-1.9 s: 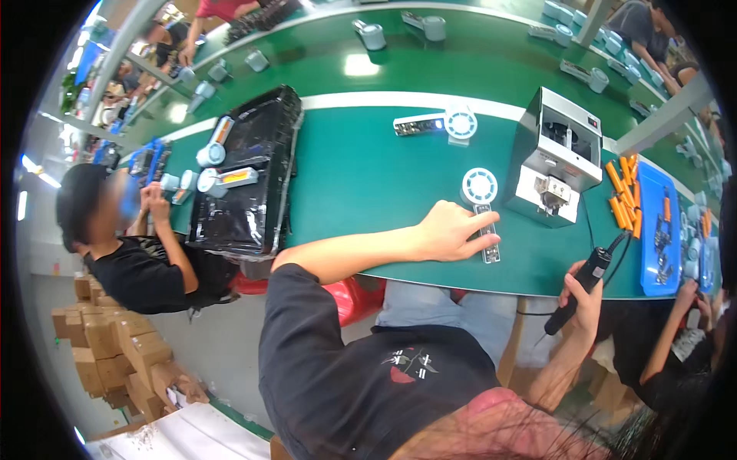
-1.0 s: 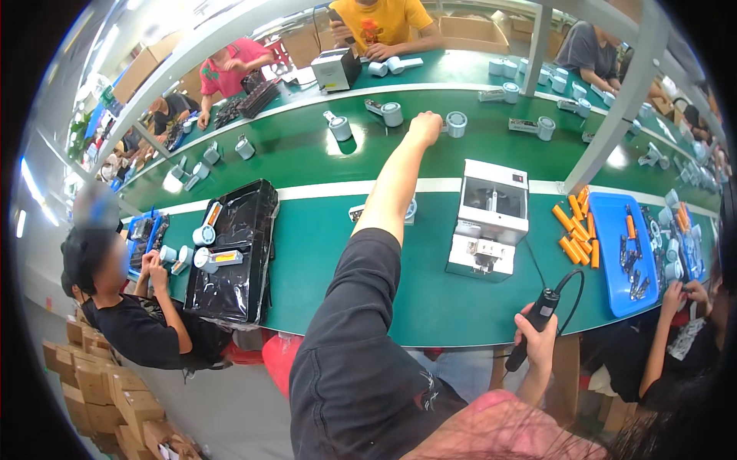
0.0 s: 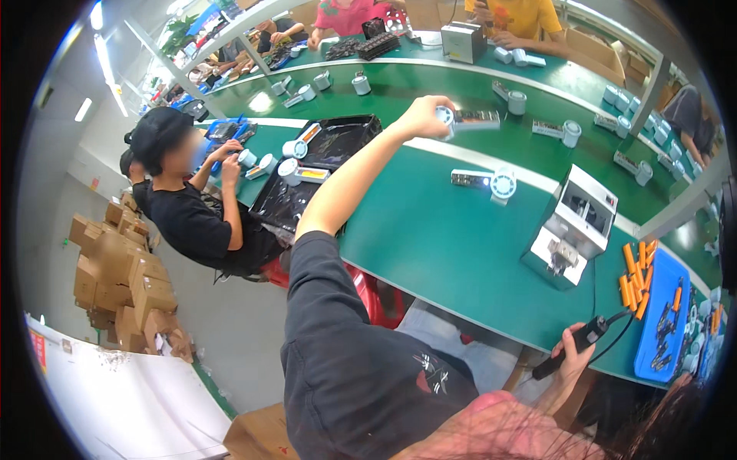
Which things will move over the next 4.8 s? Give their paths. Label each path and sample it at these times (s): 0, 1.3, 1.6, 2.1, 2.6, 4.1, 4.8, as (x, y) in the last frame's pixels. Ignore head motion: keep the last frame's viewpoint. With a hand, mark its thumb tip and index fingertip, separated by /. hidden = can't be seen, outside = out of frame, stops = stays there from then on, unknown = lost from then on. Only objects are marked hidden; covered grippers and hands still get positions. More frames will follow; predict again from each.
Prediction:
light blue handheld fan: (463, 118) (479, 258) (479, 258) (479, 258) (479, 258) (500, 267) (497, 271)
left hand: (443, 133)/(449, 114) (367, 374)/(380, 358) (373, 373)/(386, 355) (381, 373)/(393, 352) (375, 387)/(394, 359) (485, 294)/(505, 274) (490, 280)/(502, 274)

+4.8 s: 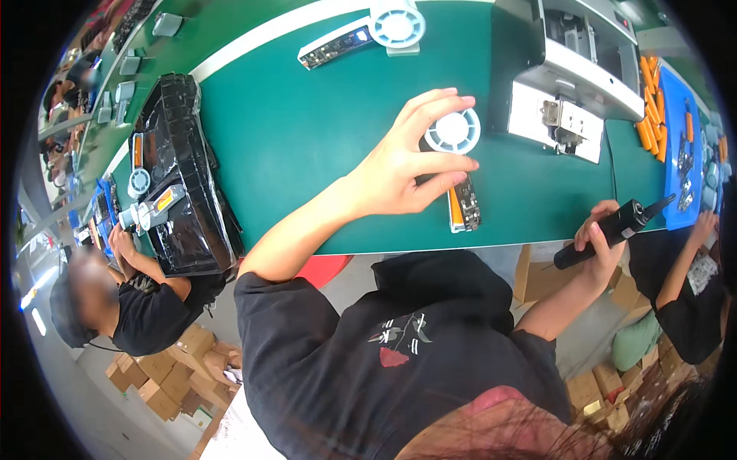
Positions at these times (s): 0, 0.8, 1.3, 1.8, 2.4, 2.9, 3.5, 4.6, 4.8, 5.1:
black electric screwdriver: (601, 233) (600, 234) (600, 234) (599, 234) (600, 233) (685, 237) (660, 210) (602, 191) (601, 193) (594, 190)
left hand: (452, 182)/(469, 172) (461, 188)/(470, 169) (463, 236)/(476, 201) (456, 232)/(471, 201) (465, 213)/(476, 117) (465, 203)/(475, 119) (470, 205)/(478, 123) (471, 206)/(484, 126) unknown

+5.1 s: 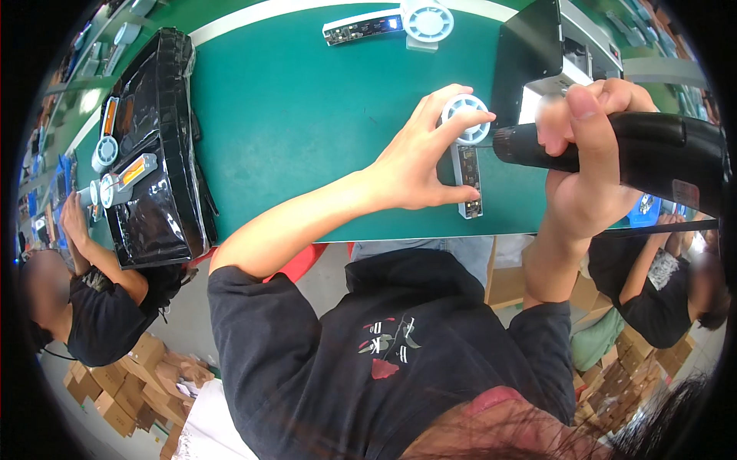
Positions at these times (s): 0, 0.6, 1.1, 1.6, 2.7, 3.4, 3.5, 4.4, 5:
black electric screwdriver: (616, 152) (593, 160) (601, 154) (609, 176) (617, 253) (595, 256) (596, 255) (586, 254) (652, 218)
light blue handheld fan: (466, 151) (466, 151) (466, 150) (464, 151) (455, 128) stops
left hand: (469, 194)/(492, 120) (471, 193)/(493, 119) (471, 188)/(491, 116) (467, 190)/(490, 117) (469, 168)/(475, 97) (468, 167)/(477, 103) (468, 167)/(477, 103) (470, 169)/(478, 105) (470, 166)/(476, 98)
right hand: (572, 89)/(589, 92) (562, 139)/(601, 126) (563, 149)/(595, 111) (555, 162)/(597, 131) (624, 226)/(642, 222) (583, 223)/(612, 222) (584, 224)/(612, 223) (565, 234)/(591, 232) (670, 189)/(677, 189)

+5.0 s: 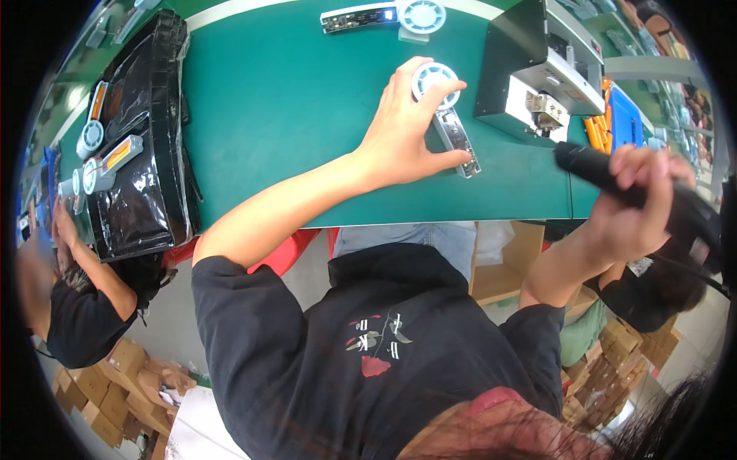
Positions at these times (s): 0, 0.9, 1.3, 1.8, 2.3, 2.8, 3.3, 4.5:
black electric screwdriver: (639, 190) (606, 187) (601, 192) (661, 158) (627, 148) (580, 89) (564, 85) (546, 204)
left hand: (460, 154)/(468, 87) (459, 155)/(467, 86) (461, 158)/(466, 88) (460, 152)/(465, 85) (457, 142)/(465, 83) (459, 146)/(466, 84) (461, 145)/(467, 84) (448, 173)/(469, 147)
right hand: (654, 162)/(660, 163) (601, 151)/(617, 152) (578, 160)/(605, 161) (671, 124)/(670, 130) (623, 97)/(628, 99) (531, 37)/(553, 36) (485, 47)/(516, 35) (523, 194)/(530, 184)

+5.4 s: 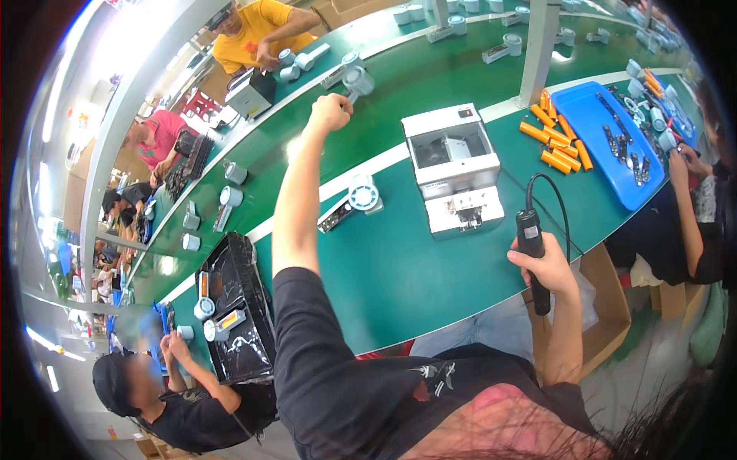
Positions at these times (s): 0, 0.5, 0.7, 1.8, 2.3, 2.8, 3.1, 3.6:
light blue handheld fan: (355, 89) (365, 101) (365, 101) hidden hidden hidden hidden hidden
light blue handheld fan: (228, 205) (228, 205) (229, 205) (407, 275) stops
left hand: (341, 117)/(350, 113) (275, 147)/(271, 130) (237, 193)/(224, 174) (413, 246)/(381, 252) (416, 304)/(401, 288) (409, 296)/(404, 285) (415, 299)/(407, 283) (452, 318)/(452, 287)
right hand: (508, 257)/(518, 255) (522, 254)/(526, 248) stops

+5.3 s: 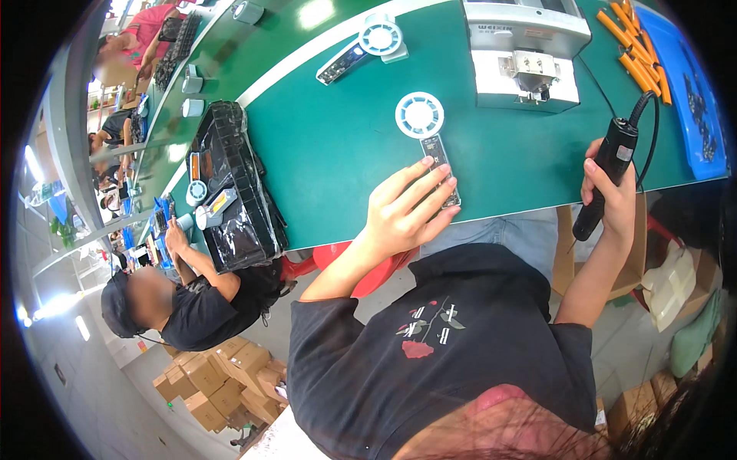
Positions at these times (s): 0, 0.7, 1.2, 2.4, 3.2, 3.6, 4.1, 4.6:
black electric screwdriver: (605, 177) (605, 178) (688, 138) (478, 43) (553, 56) (636, 37) (529, 178) (513, 174)
light blue handheld fan: (431, 143) (456, 141) (457, 128) (456, 130) (453, 131) (446, 117) stops
left hand: (449, 205)/(451, 182) (466, 187)/(451, 83) (481, 156)/(430, 70) (477, 160)/(452, 76) (475, 152)/(441, 76) (473, 142)/(431, 72) (477, 144)/(438, 73) (477, 143)/(437, 72)
right hand: (585, 158)/(589, 155) (582, 159)/(585, 154) (688, 89)/(681, 77) (416, 20)/(439, 4) (494, 5)/outside outside (494, 135)/(532, 115) (465, 141)/(502, 127)

